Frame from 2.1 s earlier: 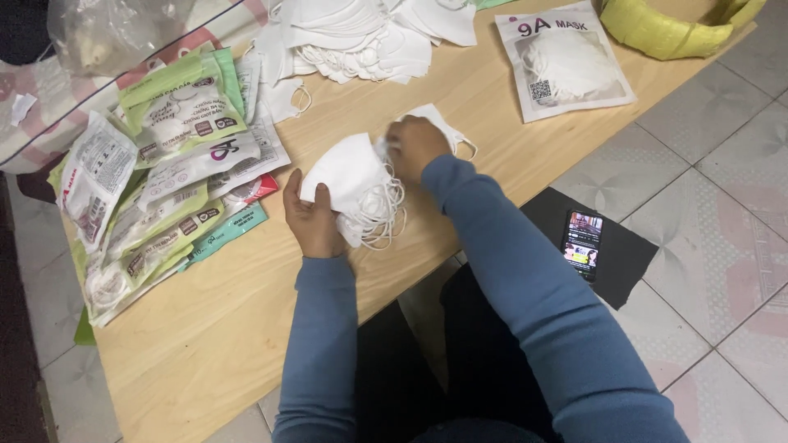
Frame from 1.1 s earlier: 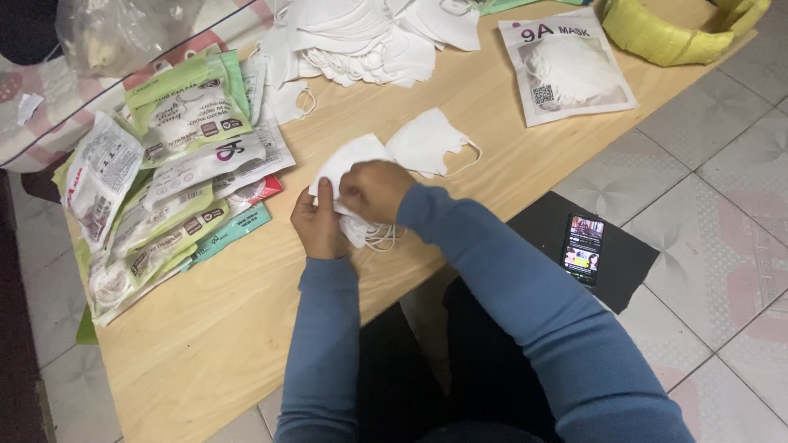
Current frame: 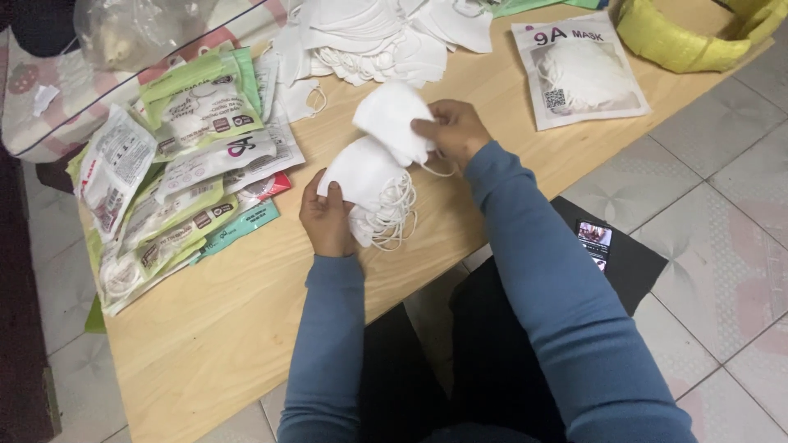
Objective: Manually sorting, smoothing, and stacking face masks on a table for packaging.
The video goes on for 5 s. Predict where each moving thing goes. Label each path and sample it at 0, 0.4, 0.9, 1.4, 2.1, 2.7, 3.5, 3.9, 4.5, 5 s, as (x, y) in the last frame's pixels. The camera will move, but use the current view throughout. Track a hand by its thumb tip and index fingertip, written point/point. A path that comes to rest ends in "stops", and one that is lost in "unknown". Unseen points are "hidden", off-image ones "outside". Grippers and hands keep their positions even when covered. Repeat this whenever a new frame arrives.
stack of white face masks: (369, 191) (379, 221) (370, 205) (374, 217) (425, 129) (444, 123) (468, 129) stops
stack of white face masks: hidden hidden hidden hidden hidden hidden (363, 188) (358, 191) (347, 198) (356, 190)
white face mask: (393, 121) (365, 172) (361, 133) (339, 164) (307, 175) (352, 188) hidden hidden hidden hidden
white face mask: hidden hidden hidden hidden hidden hidden (455, 111) (437, 106) (345, 188) hidden
left hand: (331, 187)/(323, 175) (330, 176)/(337, 171) (326, 183)/(320, 170) (320, 177)/(308, 168) (280, 186)/(271, 183) (330, 187)/(327, 179) (337, 184)/(329, 176) (330, 192)/(299, 169) (330, 188)/(322, 172) (322, 189)/(304, 165)
right hand: (414, 123)/(418, 118) (381, 163)/(386, 158) (378, 131)/(379, 131) (354, 161)/(371, 149) (420, 174)/(411, 145) (451, 135)/(451, 131) (427, 144)/(421, 131) (430, 124)/(424, 124) (350, 184)/(350, 174) (438, 141)/(437, 139)

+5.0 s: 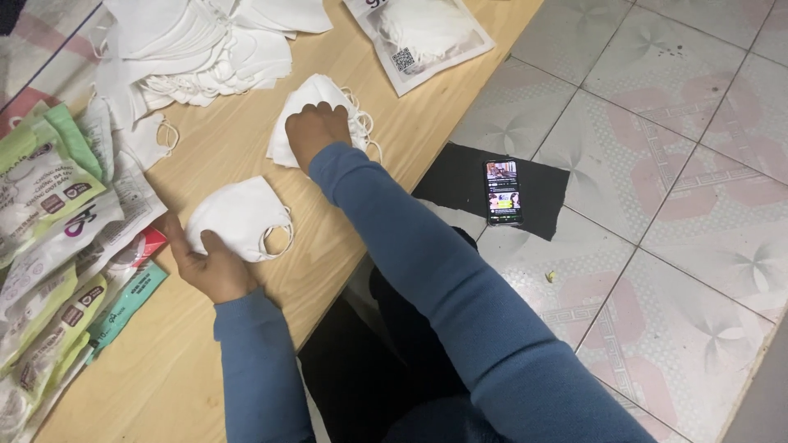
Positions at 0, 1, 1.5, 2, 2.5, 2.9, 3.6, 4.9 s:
stack of white face masks: (240, 219) (240, 229) (254, 219) (255, 221) (254, 220) (258, 217) (256, 237) (259, 225)
white face mask: (310, 108) (231, 211) hidden hidden hidden hidden hidden hidden
white face mask: hidden hidden (305, 120) (269, 136) (246, 211) hidden hidden hidden
white face mask: hidden hidden hidden hidden hidden (302, 115) (234, 216) hidden
left hand: (200, 232)/(165, 215) (184, 217)/(204, 204) (219, 230)/(205, 214) (211, 225)/(211, 214) (227, 224)/(193, 211) (227, 226)/(217, 211) (223, 220)/(217, 214) (221, 226)/(220, 220)
right hand: (307, 140)/(306, 137) (251, 200)/(239, 196) (331, 136)/(322, 122) (294, 138)/(287, 130) (279, 167)/(268, 158) (322, 138)/(317, 133) (246, 212)/(247, 208) (269, 170)/(262, 164)

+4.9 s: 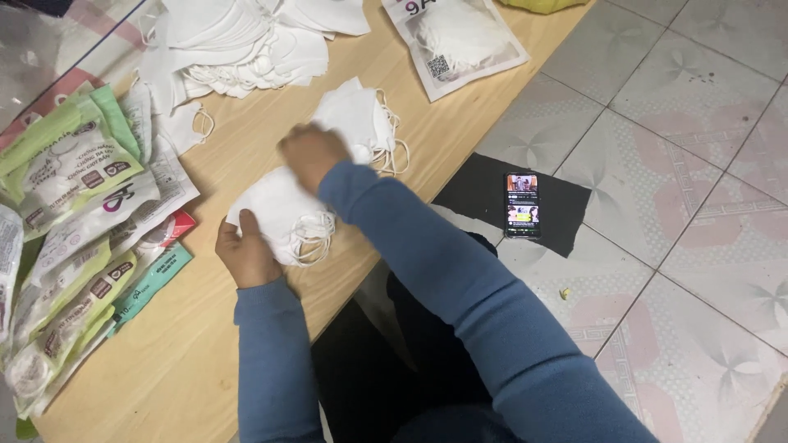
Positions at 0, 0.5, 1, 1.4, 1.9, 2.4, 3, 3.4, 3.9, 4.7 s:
stack of white face masks: (281, 215) (290, 213) (286, 227) (289, 213) (282, 209) (287, 218) (292, 228) (295, 226) (294, 208) (294, 214)
white face mask: hidden (339, 106) (259, 191) (277, 199) hidden hidden hidden hidden hidden hidden
white face mask: hidden hidden hidden (329, 120) (334, 119) (292, 144) (282, 205) (269, 203) hidden hidden
white face mask: hidden hidden hidden hidden hidden hidden hidden hidden (332, 112) (260, 146)
left hand: (245, 213)/(244, 207) (250, 216)/(247, 201) (216, 199)/(253, 190) (250, 204)/(247, 198) (250, 212)/(219, 198) (243, 199)/(250, 194) (244, 203)/(255, 198) (201, 199)/(254, 187) (267, 210)/(236, 193) (211, 201)/(261, 196)
right hand: (296, 162)/(290, 155) (346, 146)/(342, 146) (282, 187)/(279, 183) (332, 136)/(326, 106) (355, 130)/(357, 99) (308, 131)/(304, 101) (286, 193)/(277, 162) (269, 196)/(264, 167) (344, 135)/(337, 110) (294, 149)/(281, 143)

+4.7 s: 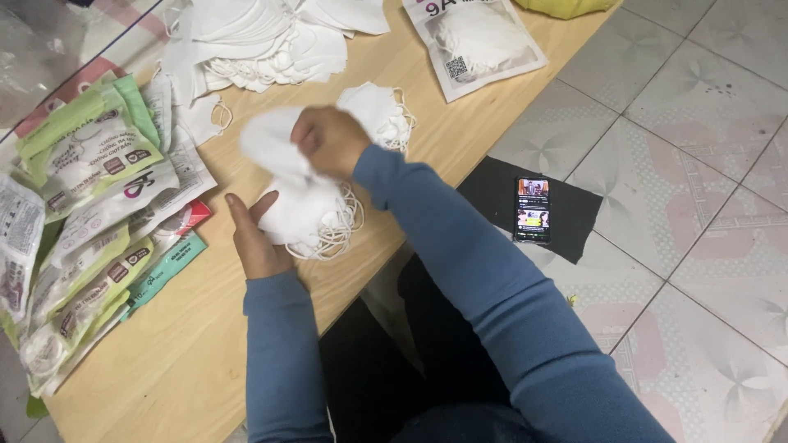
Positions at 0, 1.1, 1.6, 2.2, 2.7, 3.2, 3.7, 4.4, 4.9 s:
stack of white face masks: (308, 213) (302, 203) (300, 215) (306, 198) (310, 198) (309, 218) (307, 193) (289, 198) (282, 200)
white face mask: (277, 144) (274, 182) hidden hidden hidden hidden hidden hidden hidden
white face mask: hidden (358, 101) (279, 179) (293, 182) hidden hidden hidden hidden hidden
white face mask: hidden hidden hidden (363, 105) (325, 108) (284, 181) (286, 176) hidden hidden
white face mask: hidden hidden hidden hidden hidden (363, 127) (358, 113) (272, 181) hidden
left hand: (228, 196)/(276, 193) (257, 203)/(248, 196) (246, 202)/(233, 194) (271, 209)/(259, 191) (259, 200)/(261, 191) (274, 202)/(266, 193) (273, 207)/(264, 191) (264, 194)/(258, 191) (257, 205)/(214, 186)
right hand: (310, 149)/(297, 141) (356, 137)/(352, 125) (296, 197)/(287, 189) (357, 139)/(356, 135) (344, 129)/(337, 108) (303, 188)/(293, 175) (362, 145)/(356, 139) (278, 192)/(272, 175) (272, 174)/(271, 143)

